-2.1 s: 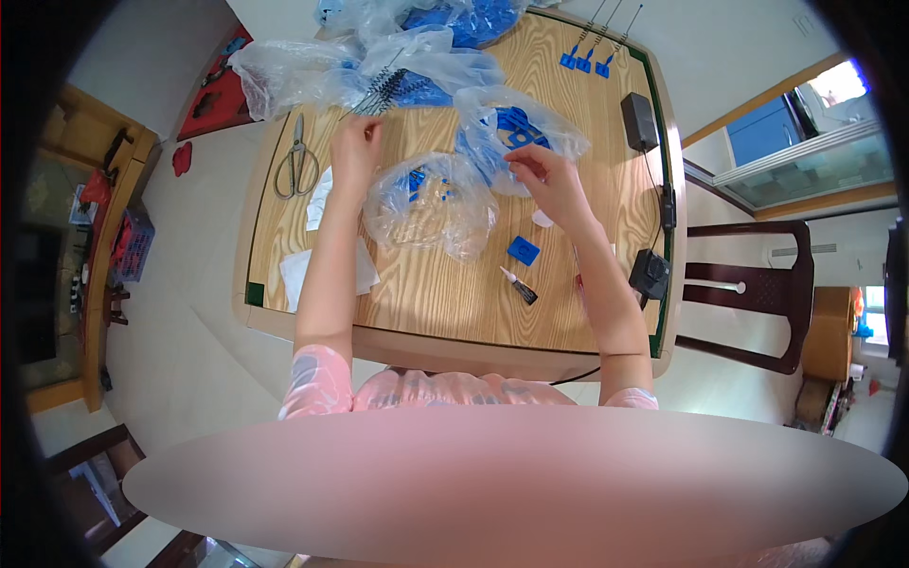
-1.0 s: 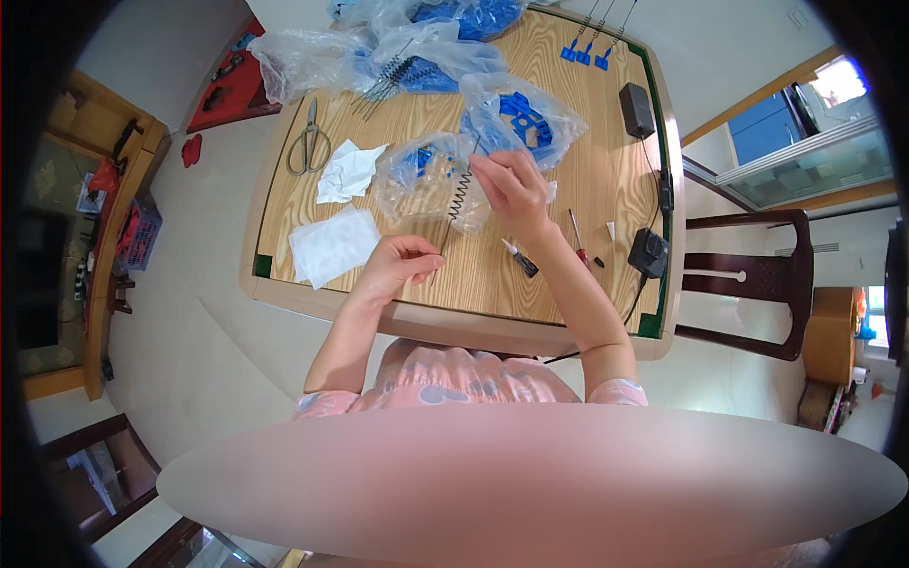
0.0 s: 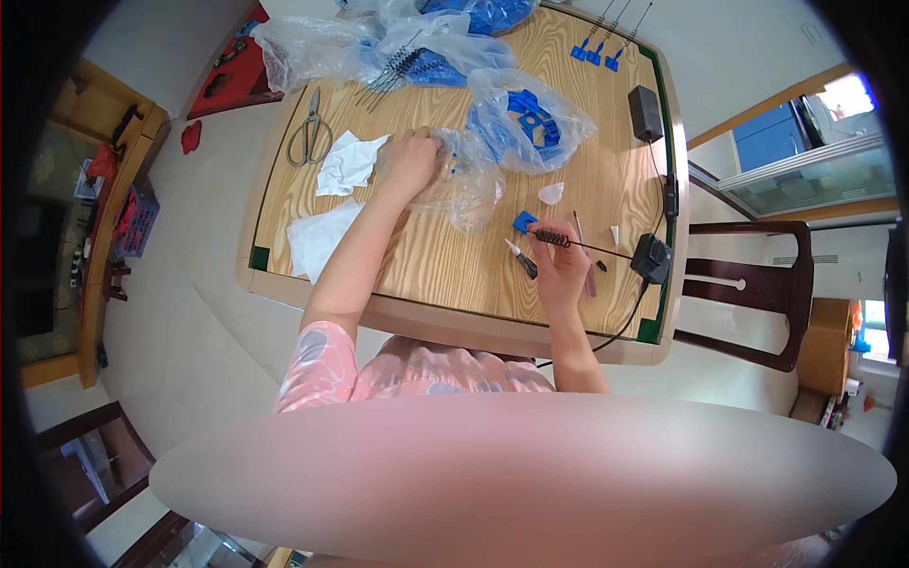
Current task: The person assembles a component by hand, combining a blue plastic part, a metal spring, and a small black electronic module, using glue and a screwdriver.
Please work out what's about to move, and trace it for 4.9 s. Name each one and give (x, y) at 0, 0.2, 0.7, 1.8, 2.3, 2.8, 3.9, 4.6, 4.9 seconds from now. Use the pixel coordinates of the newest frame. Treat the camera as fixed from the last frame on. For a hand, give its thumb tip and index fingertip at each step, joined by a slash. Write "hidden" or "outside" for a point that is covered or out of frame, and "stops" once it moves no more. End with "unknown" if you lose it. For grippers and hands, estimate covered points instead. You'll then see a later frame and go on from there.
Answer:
black coiled metal spring wire: (552, 239) (551, 235) (548, 209) (538, 214) (540, 215) (531, 223) (537, 197) (527, 203) (526, 188)
small blue plastic cone sleeve: hidden hidden (465, 201) (478, 217) (480, 218) (492, 222) (491, 198) (475, 214) (479, 212)
blue plastic stem connector: hidden hidden hidden hidden hidden hidden (424, 177) (458, 222) (463, 218)
left hand: (430, 152)/(432, 147) (431, 157)/(433, 151) (462, 204)/(464, 192) (475, 223)/(473, 197) (475, 223)/(473, 197) (482, 223)/(487, 205) (418, 182)/(410, 171) (456, 232)/(455, 216) (458, 231)/(461, 219)
right hand: (531, 238)/(535, 229) (526, 238)/(531, 229) (512, 220)/(512, 209) (506, 221)/(510, 211) (508, 222)/(512, 212) (498, 226)/(502, 218) (503, 202)/(505, 196) (494, 217)/(496, 200) (491, 212)/(493, 192)

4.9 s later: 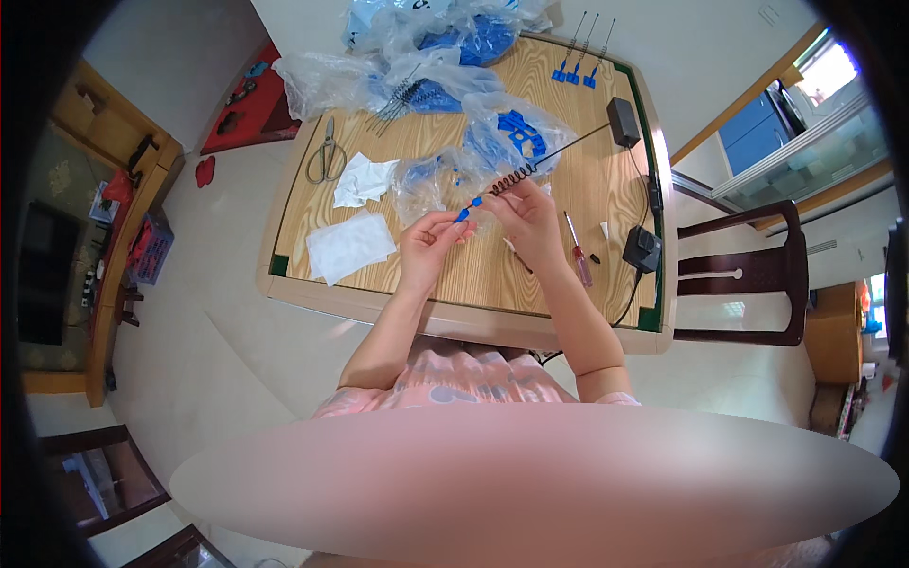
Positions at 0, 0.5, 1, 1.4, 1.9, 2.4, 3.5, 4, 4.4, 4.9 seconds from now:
black coiled metal spring wire: (513, 179) (510, 172) (498, 159) (496, 158) (499, 161) (486, 150) (466, 238) (468, 224) (474, 225) (478, 226)
small blue plastic cone sleeve: (476, 202) (487, 205) (482, 197) (480, 197) (483, 199) (478, 196) hidden hidden hidden (493, 324)
blue plastic stem connector: (463, 214) (479, 214) (478, 209) (478, 205) (480, 206) (476, 203) (423, 227) (438, 243) stops
right hand: (486, 201)/(486, 184) (491, 194)/(497, 191) (483, 187)/(491, 185) (481, 189)/(488, 187) (484, 191)/(490, 192) (481, 186)/(480, 188) (478, 260)/(483, 260) (477, 249)/(482, 249) (472, 256)/(479, 255) (498, 297)/(503, 289)

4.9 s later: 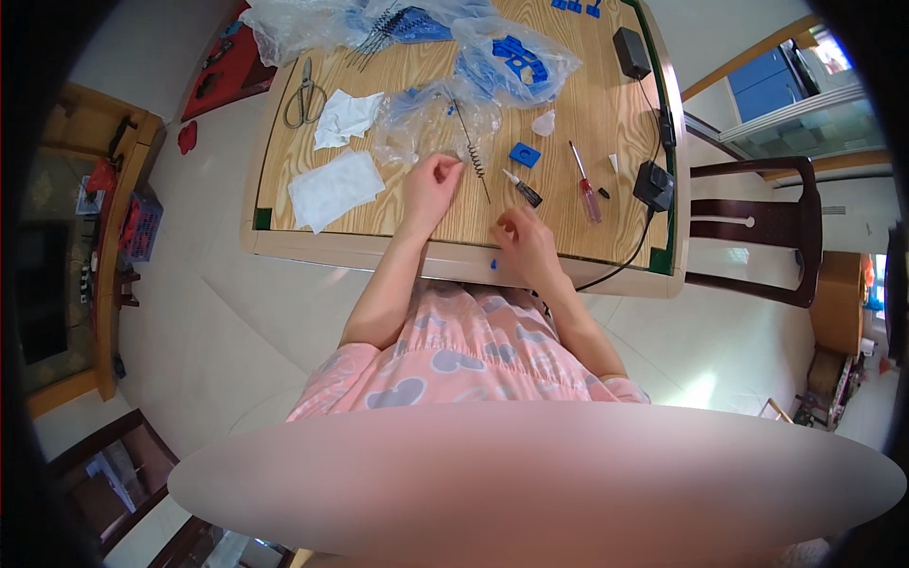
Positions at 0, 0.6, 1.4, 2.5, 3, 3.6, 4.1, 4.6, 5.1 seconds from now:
small blue plastic cone sleeve: (494, 264) hidden hidden (432, 175) stops
left hand: (463, 172)/(455, 175) (427, 186)/(428, 182) (492, 277)/(495, 266) (423, 190)/(417, 169) (347, 201)/(341, 178) (444, 120)/(444, 117) (442, 116)/(442, 117) (452, 198)/(453, 190) (468, 208)/(476, 204)
right hand: (499, 235)/(504, 226) (527, 257)/(527, 252) (528, 245)/(532, 237) (446, 179)/(446, 166) (368, 199)/(367, 193) (542, 200)/(548, 190) (546, 207)/(554, 194) (541, 200)/(543, 192) (487, 216)/(486, 205)

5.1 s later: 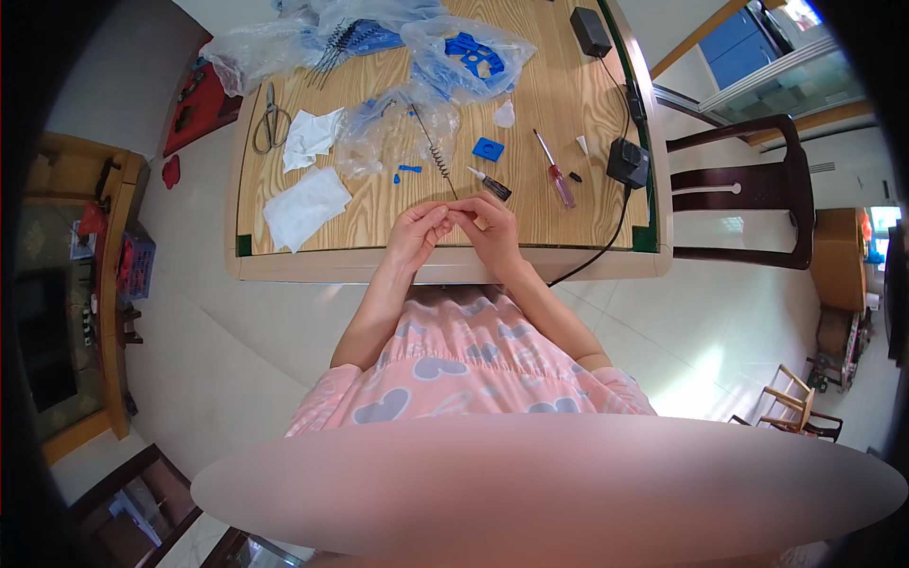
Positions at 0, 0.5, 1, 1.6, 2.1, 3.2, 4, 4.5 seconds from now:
tiny blue plastic tip cap: hidden hidden (447, 200) (442, 199) (439, 196) (349, 170) (355, 168) (359, 167)
black and yellow glue tube: (493, 186) (493, 186) (493, 186) (492, 182) (475, 199) (380, 160) stops
left hand: (439, 209)/(446, 205) (449, 217)/(453, 211) (443, 205)/(443, 198) (438, 202)/(436, 198) (438, 202)/(435, 197) (352, 176)/(343, 175) unknown
right hand: (455, 215)/(453, 204) (460, 217)/(458, 209) (459, 213)/(450, 200) (490, 189)/(498, 179) (476, 204)/(479, 194) (402, 162)/(393, 150) (410, 161)/(399, 148) (410, 161)/(398, 148)

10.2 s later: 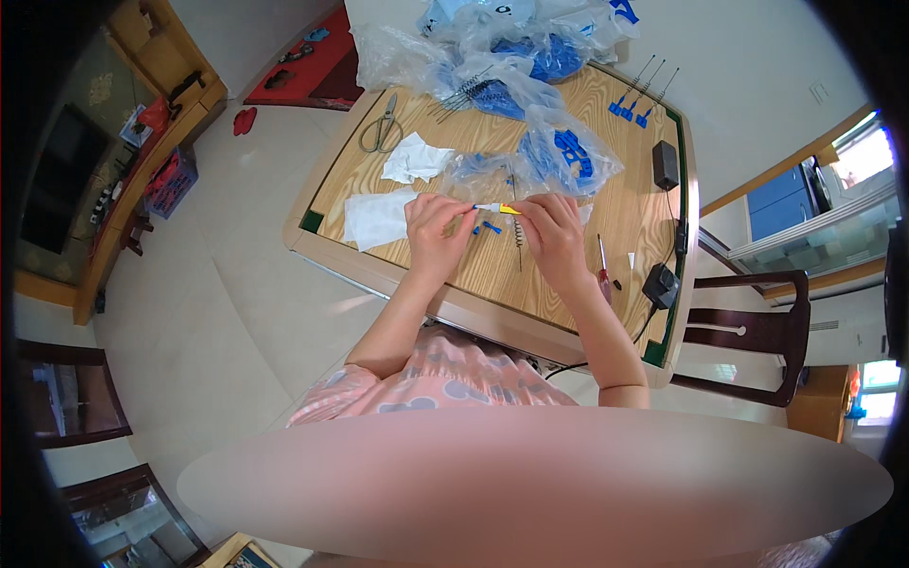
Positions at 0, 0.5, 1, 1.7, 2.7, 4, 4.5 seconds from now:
black coiled metal spring wire: (518, 234) (518, 234) (518, 234) (518, 234) (548, 212) (549, 226) (532, 222)
tiny blue plastic tip cap: hidden (474, 206) (472, 211) (471, 218) hidden (493, 226) (493, 226)
black and yellow glue tube: hidden (503, 209) (506, 210) (570, 279) (573, 291) hidden hidden

